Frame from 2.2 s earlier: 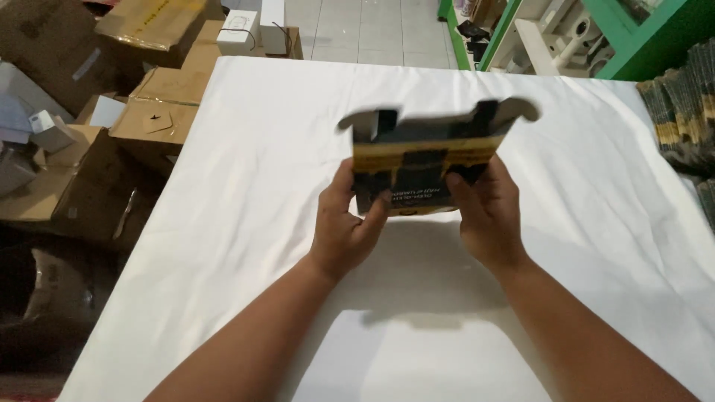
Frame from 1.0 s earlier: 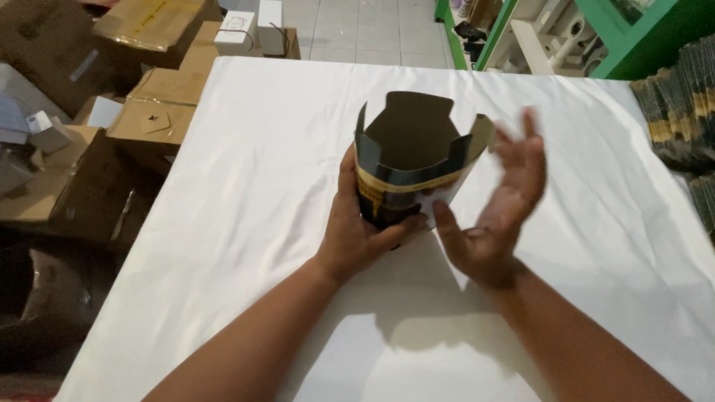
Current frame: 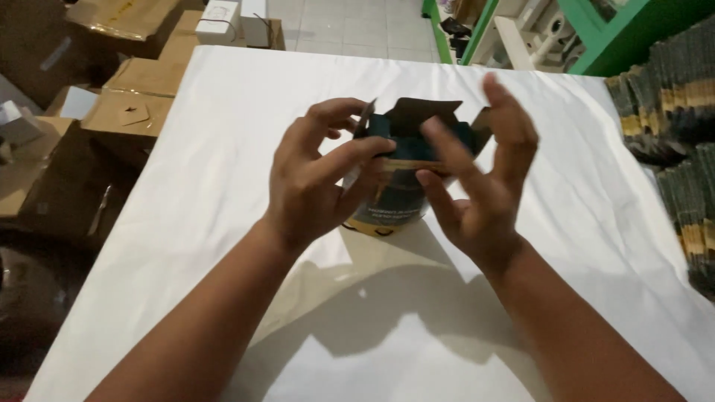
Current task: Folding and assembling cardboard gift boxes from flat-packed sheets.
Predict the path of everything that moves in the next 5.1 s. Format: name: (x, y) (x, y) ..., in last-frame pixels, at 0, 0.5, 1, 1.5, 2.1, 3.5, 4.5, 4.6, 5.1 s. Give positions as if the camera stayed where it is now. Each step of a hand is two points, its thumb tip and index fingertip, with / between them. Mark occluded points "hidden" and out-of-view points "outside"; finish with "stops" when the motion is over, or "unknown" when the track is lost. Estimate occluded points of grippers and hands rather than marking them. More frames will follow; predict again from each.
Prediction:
green and yellow cardboard gift box: (404, 170) (397, 171) (402, 179) (409, 167) (410, 169) (415, 177) (420, 178) (418, 178) (413, 177)
left hand: (384, 159)/(388, 145) (355, 159)/(367, 153) (361, 157)/(367, 139) (421, 205)/(419, 173) (404, 202)/(407, 183) (387, 175)/(374, 133) (420, 217)/(428, 182) (417, 213)/(427, 183) (418, 211)/(421, 184)
right hand: (423, 168)/(426, 132) (446, 160)/(439, 149) (464, 176)/(484, 133) (419, 200)/(452, 153) (423, 190)/(424, 175) (461, 167)/(451, 160) (439, 191)/(453, 168) (443, 196)/(452, 167) (442, 194)/(433, 180)

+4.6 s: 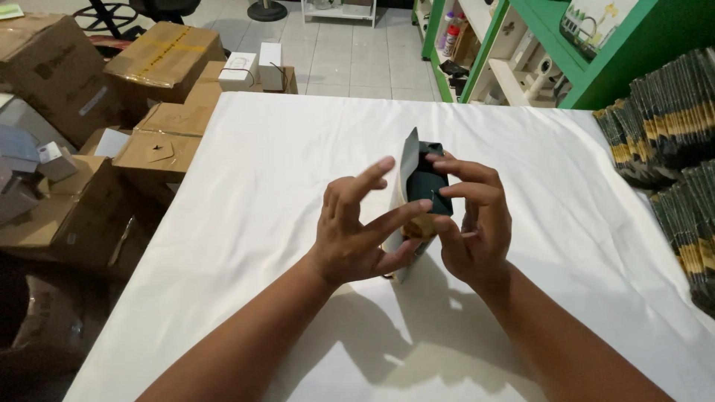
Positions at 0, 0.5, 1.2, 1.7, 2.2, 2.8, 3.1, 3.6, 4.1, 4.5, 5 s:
green and yellow cardboard gift box: (418, 201) (414, 200) (426, 195) (430, 189) (428, 190) (428, 190) (426, 191) (415, 192) (403, 187) (402, 183) (401, 181)
left hand: (419, 233)/(426, 205) (420, 232)/(421, 206) (409, 215)/(404, 177) (395, 208)/(394, 193) (400, 209)/(398, 193) (399, 208)/(398, 192) (397, 207)/(397, 194) (411, 212)/(409, 184) (403, 204)/(399, 188) (405, 198)/(405, 172) (405, 195)/(405, 190)
right hand: (440, 215)/(447, 190) (439, 214)/(432, 202) (421, 237)/(405, 205) (448, 185)/(451, 189) (421, 194)/(421, 189) (422, 191)/(424, 189) (425, 190)/(421, 193) (422, 204)/(412, 190) (432, 193)/(426, 165) (427, 191)/(424, 170) (419, 212)/(424, 182)

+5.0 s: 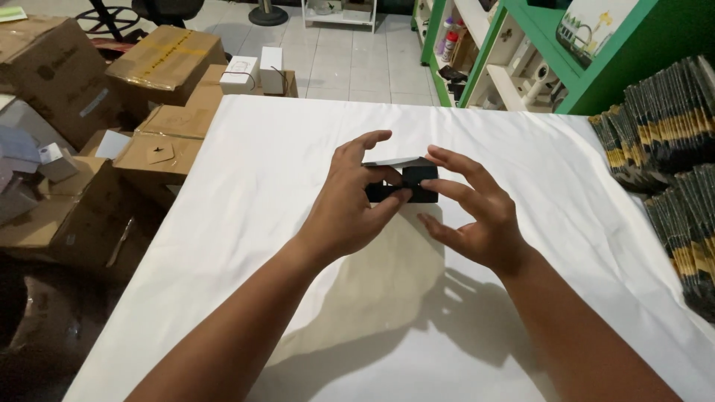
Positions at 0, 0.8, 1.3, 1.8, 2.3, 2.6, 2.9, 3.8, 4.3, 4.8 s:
green and yellow cardboard gift box: (401, 182) (399, 189) (412, 184) (405, 188) (422, 224) (402, 194) (404, 200) (413, 205) (407, 182) (405, 184)
left hand: (404, 197)/(404, 192) (382, 185)/(377, 159) (394, 200)/(367, 148) (410, 230)/(397, 171) (417, 273)/(420, 230) (409, 245)/(398, 196) (412, 246)/(400, 207) (418, 251)/(408, 220) (400, 203)/(367, 145) (383, 199)/(375, 160)
right hand: (418, 213)/(423, 184) (443, 184)/(442, 160) (424, 198)/(441, 150) (431, 199)/(426, 151) (447, 180)/(439, 175) (424, 208)/(426, 149) (421, 224)/(413, 166) (420, 197)/(421, 174) (418, 204)/(451, 150) (423, 203)/(448, 165)

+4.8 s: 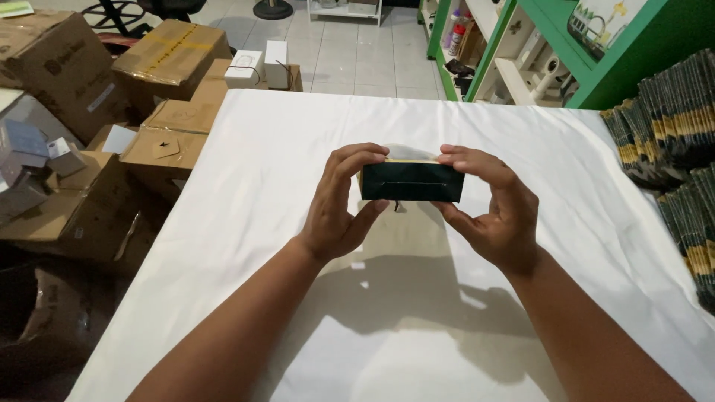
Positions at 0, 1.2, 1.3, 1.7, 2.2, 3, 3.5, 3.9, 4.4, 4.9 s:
green and yellow cardboard gift box: (411, 180) (434, 160) (442, 169) (410, 187) (414, 200) (407, 191) (406, 200) (408, 197) (408, 197) (394, 179)
left hand: (389, 195)/(381, 155) (404, 212)/(379, 170) (409, 211)/(372, 158) (425, 228)/(375, 150) (429, 233)/(398, 162) (425, 226)/(371, 148) (399, 200)/(400, 162) (386, 186)/(393, 168) (387, 184)/(379, 171) (396, 199)/(386, 156)
right hand: (430, 200)/(456, 161) (471, 161)/(471, 158) (461, 172)/(476, 151) (473, 205)/(446, 161) (460, 155)/(457, 191) (448, 182)/(446, 147) (432, 192)/(438, 161) (431, 196)/(433, 169) (433, 197)/(454, 173) (419, 230)/(428, 173)

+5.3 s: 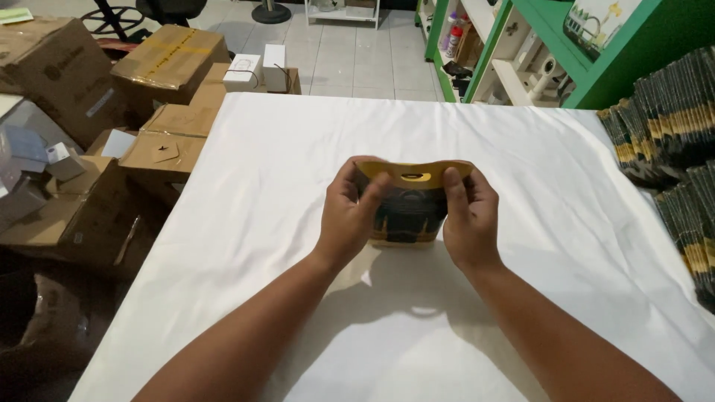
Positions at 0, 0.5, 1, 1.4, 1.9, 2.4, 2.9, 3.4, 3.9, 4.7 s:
green and yellow cardboard gift box: (410, 203) (409, 192) (406, 196) (413, 202) (406, 197) (410, 198) (405, 203) (403, 203) (413, 208) (403, 181)
left hand: (395, 180)/(394, 164) (381, 178)/(384, 169) (380, 182)/(380, 178) (399, 185)/(389, 190) (348, 163)/(378, 180) (405, 198)/(387, 170) (404, 220)/(398, 178) (412, 211)/(397, 180) (404, 211)/(396, 176) (386, 177)/(345, 142)
right hand: (451, 174)/(432, 173) (448, 176)/(426, 166) (445, 181)/(422, 173) (418, 184)/(426, 187) (434, 174)/(416, 181) (433, 171)/(429, 162) (420, 184)/(422, 188) (419, 195)/(418, 191) (435, 177)/(434, 168) (422, 184)/(424, 170)

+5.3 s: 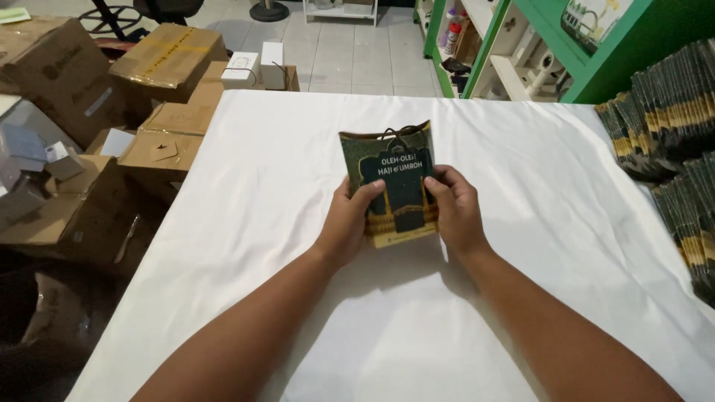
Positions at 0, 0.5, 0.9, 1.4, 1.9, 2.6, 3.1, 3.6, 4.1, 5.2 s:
green and yellow cardboard gift box: (394, 185) (404, 188) (248, 118) outside hidden hidden hidden hidden hidden hidden
green and yellow cardboard gift box: hidden hidden hidden hidden hidden hidden outside outside (381, 188) (388, 169)
left hand: (387, 175)/(388, 170) (396, 186)/(386, 170) (195, 148)/(189, 126) outside (35, 248)/(20, 238) (357, 248)/(354, 230) (409, 241)/(411, 227) (416, 222)/(415, 197) (340, 161)/(343, 158) (350, 174)/(354, 155)
right hand: (425, 179)/(422, 172) (424, 186)/(417, 178) (451, 157)/(427, 184) unknown

